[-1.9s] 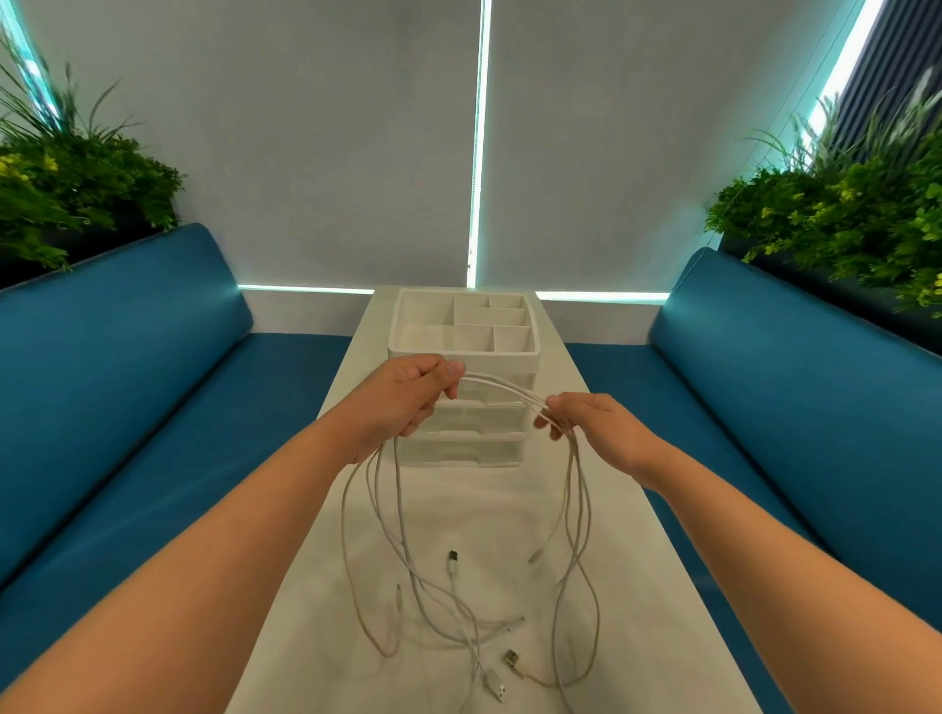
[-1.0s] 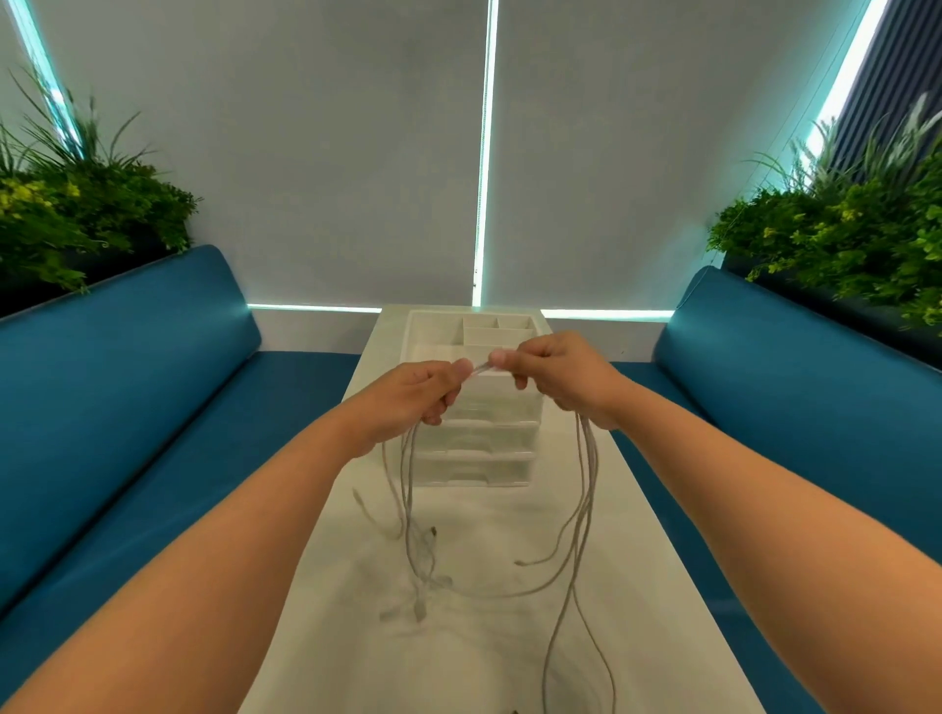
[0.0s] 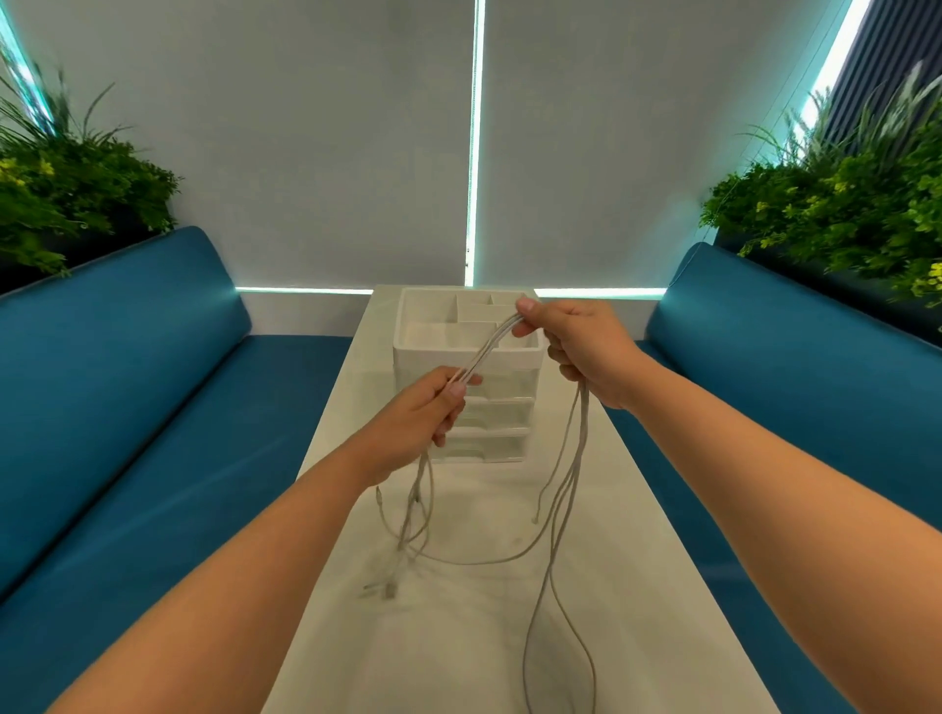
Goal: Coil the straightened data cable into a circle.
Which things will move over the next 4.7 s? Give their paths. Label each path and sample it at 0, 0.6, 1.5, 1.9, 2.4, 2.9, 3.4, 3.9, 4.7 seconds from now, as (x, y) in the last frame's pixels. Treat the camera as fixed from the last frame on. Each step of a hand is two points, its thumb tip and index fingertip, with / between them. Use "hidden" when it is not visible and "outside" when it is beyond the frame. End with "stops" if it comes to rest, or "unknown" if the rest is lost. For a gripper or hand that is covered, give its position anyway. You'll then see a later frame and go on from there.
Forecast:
bundle of white data cables: (503, 330) (537, 368) (497, 399) (535, 415) (548, 401) (549, 394) stops
left hand: (462, 377)/(485, 384) (464, 385)/(451, 422) (449, 419)/(452, 439) (458, 451)/(448, 473) (435, 455)/(436, 463) (434, 455)/(434, 473) (437, 448)/(415, 469) (428, 420)/(427, 433) (396, 440)/(389, 459)
right hand: (521, 299)/(515, 333) (559, 340)/(565, 361) (509, 388)/(545, 411) (552, 395)/(568, 416) (572, 379)/(593, 408) (574, 370)/(595, 401) (579, 372)/(605, 402) (578, 372)/(617, 404) (568, 355)/(610, 390)

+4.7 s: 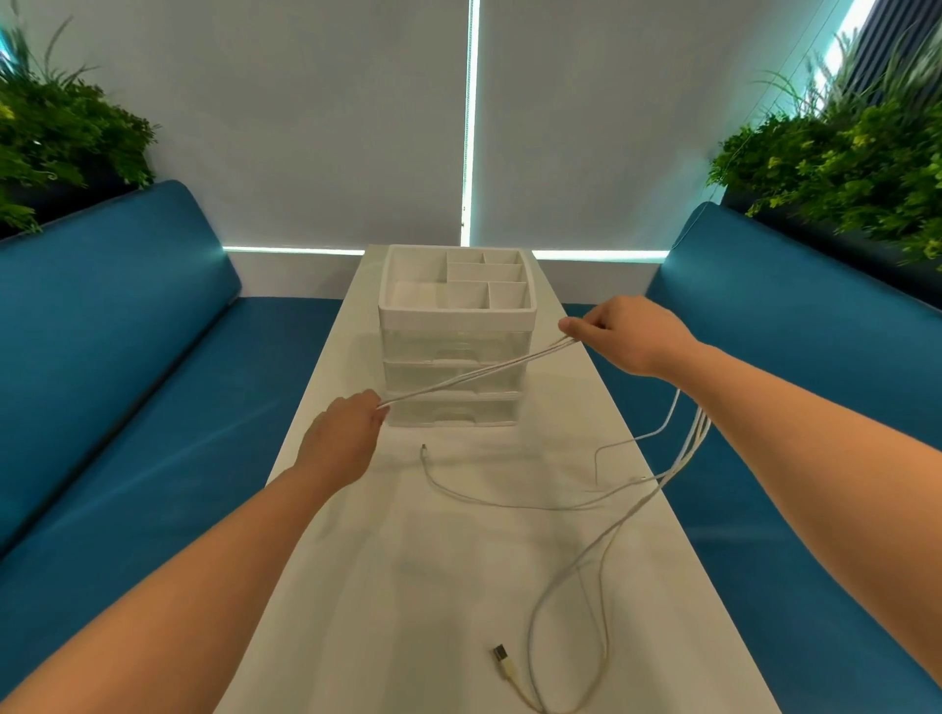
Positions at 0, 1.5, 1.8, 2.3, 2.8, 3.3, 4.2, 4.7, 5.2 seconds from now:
bundle of white data cables: (542, 352) (516, 289) (533, 304) (494, 289) (476, 308) (455, 396) (443, 429) (435, 398) (394, 382)
left hand: (381, 403)/(374, 422) (505, 347)/(500, 377) (471, 350)/(466, 404) (409, 302)/(457, 304) (385, 299)/(432, 289) (388, 319)/(426, 327) (450, 393)/(460, 438) (403, 357)/(424, 379) (338, 340)/(379, 336)
right hand: (560, 315)/(603, 353) (504, 256)/(567, 280) (542, 255)/(591, 291) (539, 288)/(546, 303) (507, 329)/(514, 348) (480, 411)/(472, 397) (432, 416)/(456, 388) (442, 340)/(457, 372) (445, 394)/(432, 419)

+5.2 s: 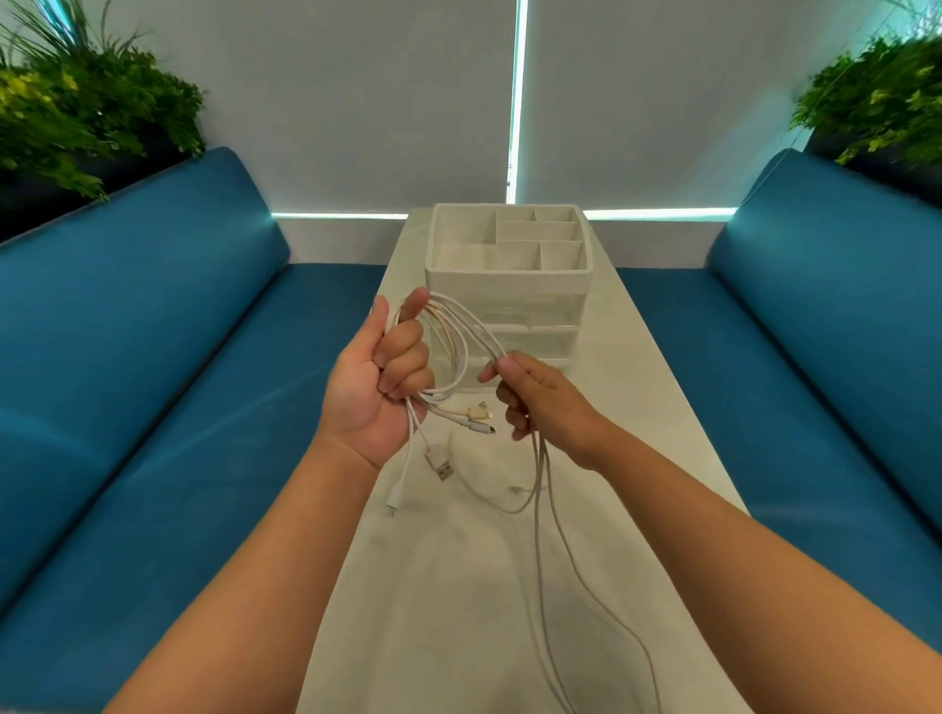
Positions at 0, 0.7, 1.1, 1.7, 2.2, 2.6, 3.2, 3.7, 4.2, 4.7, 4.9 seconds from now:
bundle of white data cables: (445, 346) (427, 426) (463, 457) (452, 423) (430, 412) (417, 413) (412, 436) (447, 478) (475, 474) (501, 461) (503, 439)
left hand: (387, 301)/(430, 296) (412, 360)/(457, 367) (466, 417)/(493, 463) (436, 367)/(416, 422) (394, 358)/(424, 380) (372, 375)/(424, 364) (384, 372)/(429, 374) (445, 373)/(486, 494) (446, 346)/(465, 463) (508, 383)/(511, 434) (500, 369)/(512, 402)
right hand: (497, 359)/(483, 384) (455, 456)/(438, 452) (453, 463)/(486, 432) (489, 365)/(494, 396) (468, 385)/(471, 407) (484, 402)/(458, 407) (453, 466)/(433, 459) (449, 461)/(460, 451) (441, 431)/(474, 419) (480, 391)/(496, 398) (484, 375)/(501, 382)

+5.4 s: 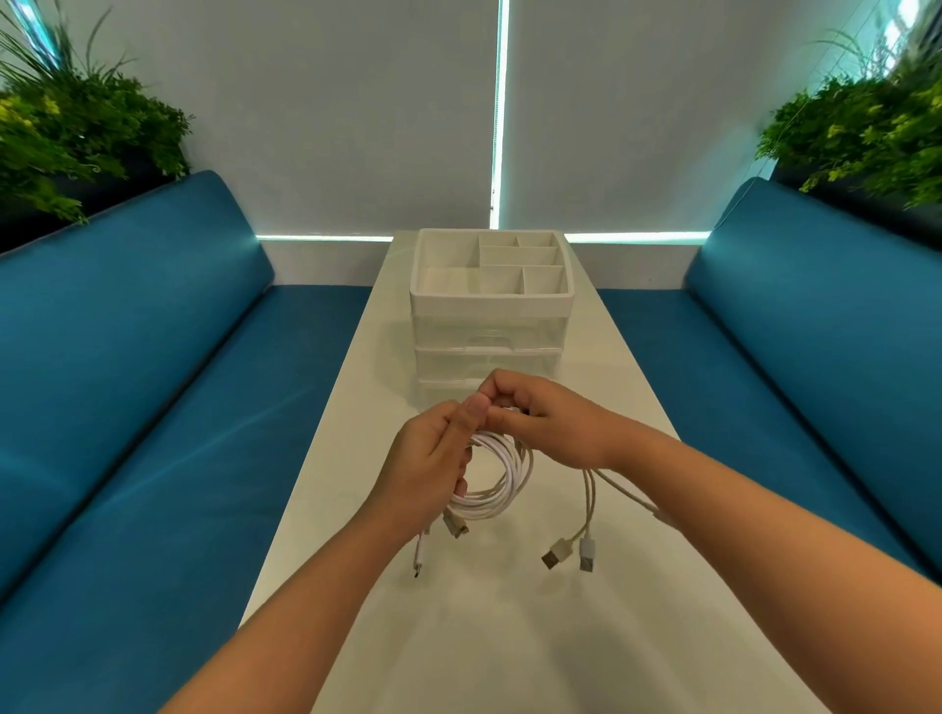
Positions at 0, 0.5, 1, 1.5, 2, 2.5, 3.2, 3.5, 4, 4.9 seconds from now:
bundle of white data cables: (489, 474) (473, 451) (493, 447) (458, 429) (482, 431) (493, 430) (497, 436) (472, 441) (501, 424) (490, 427)
left hand: (477, 394)/(488, 426) (441, 379)/(462, 423) (471, 425)/(498, 433) (431, 375)/(459, 400) (450, 372)/(479, 404) (475, 392)/(498, 403) (483, 398)/(500, 414) (464, 399)/(472, 418) (477, 369)/(506, 389) (473, 382)/(486, 393)
right hand: (466, 407)/(474, 415) (457, 440)/(457, 422) (487, 414)/(484, 424) (516, 421)/(497, 426) (537, 417)/(535, 426) (547, 395)/(542, 401) (517, 408)/(508, 397) (506, 395)/(523, 417) (508, 375)/(486, 380) (530, 429)/(489, 429)

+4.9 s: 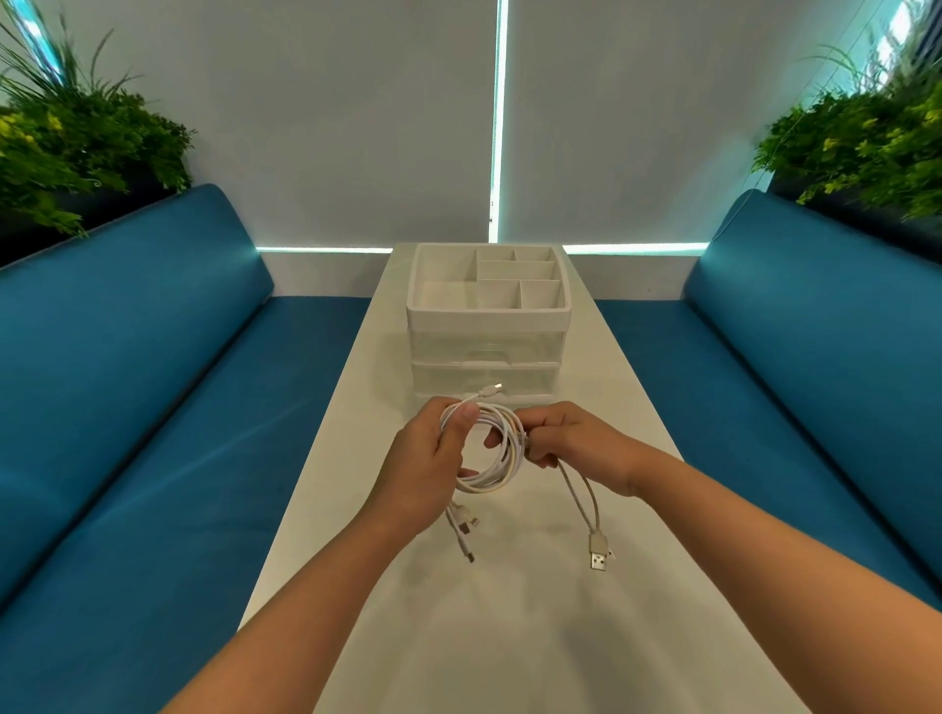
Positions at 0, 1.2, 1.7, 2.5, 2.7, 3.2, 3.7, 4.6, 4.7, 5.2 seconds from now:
bundle of white data cables: (486, 446) (528, 451) (529, 443) (539, 439) (525, 437) (523, 447) (506, 432) (488, 424) (479, 428) (491, 440)
left hand: (469, 401)/(482, 411) (502, 407)/(520, 404) (501, 400)/(523, 394) (507, 398)/(530, 392) (493, 402)/(514, 392) (494, 411)/(515, 406) (475, 403)/(494, 399) (458, 397)/(475, 388) (451, 398)/(468, 391) (472, 410)/(491, 410)
right hand: (527, 448)/(485, 448) (561, 439)/(537, 438) (549, 443)/(529, 440) (562, 449)/(518, 453) (567, 439)/(509, 449) (552, 454)/(512, 454) (489, 493)/(502, 455) (485, 465)/(477, 458) (486, 456)/(479, 449) (454, 516)/(445, 511)

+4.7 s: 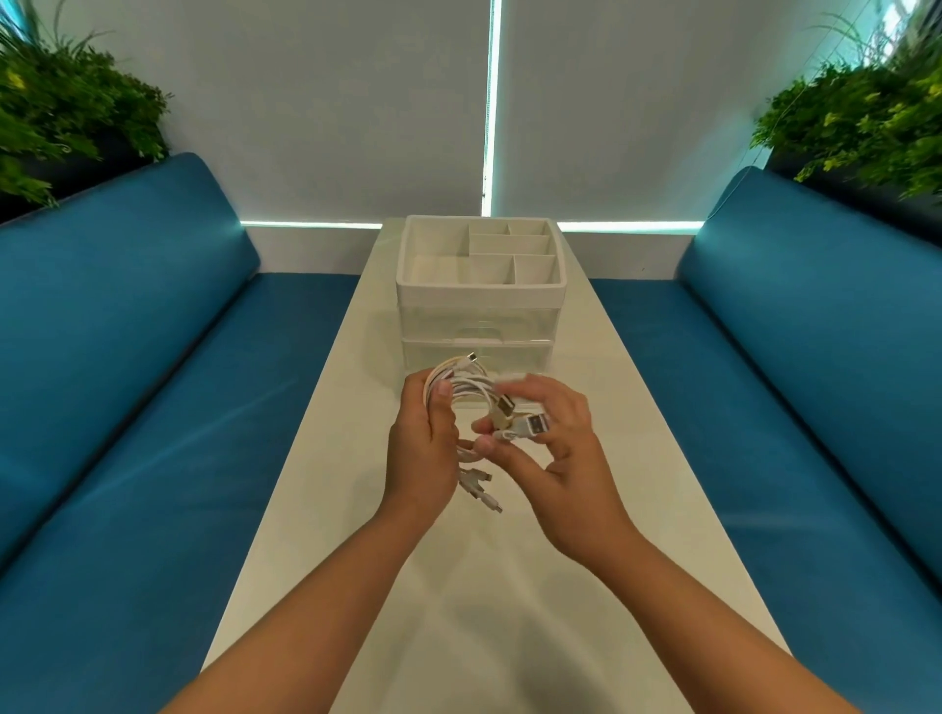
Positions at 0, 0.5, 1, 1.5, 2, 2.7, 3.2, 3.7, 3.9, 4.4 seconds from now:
bundle of white data cables: (471, 405) (483, 418) (485, 426) (471, 414) (486, 414) (499, 409) (492, 452) (478, 457) (478, 438) (462, 422)
left hand: (442, 375)/(459, 368) (464, 387)/(483, 387) (458, 395)/(473, 411) (441, 388)/(452, 404) (451, 392)/(484, 376) (466, 391)/(505, 392) (506, 425)/(504, 429) (470, 388)/(477, 435) (464, 385)/(469, 424) (428, 374)/(460, 415)
right hand: (478, 434)/(470, 426) (445, 495)/(435, 490) (449, 495)/(471, 506) (456, 586)/(434, 470) (490, 411)/(489, 392) (518, 376)/(502, 377) (495, 421)/(484, 426) (478, 420)/(513, 432) (481, 394)/(515, 413) (468, 381)/(480, 417)

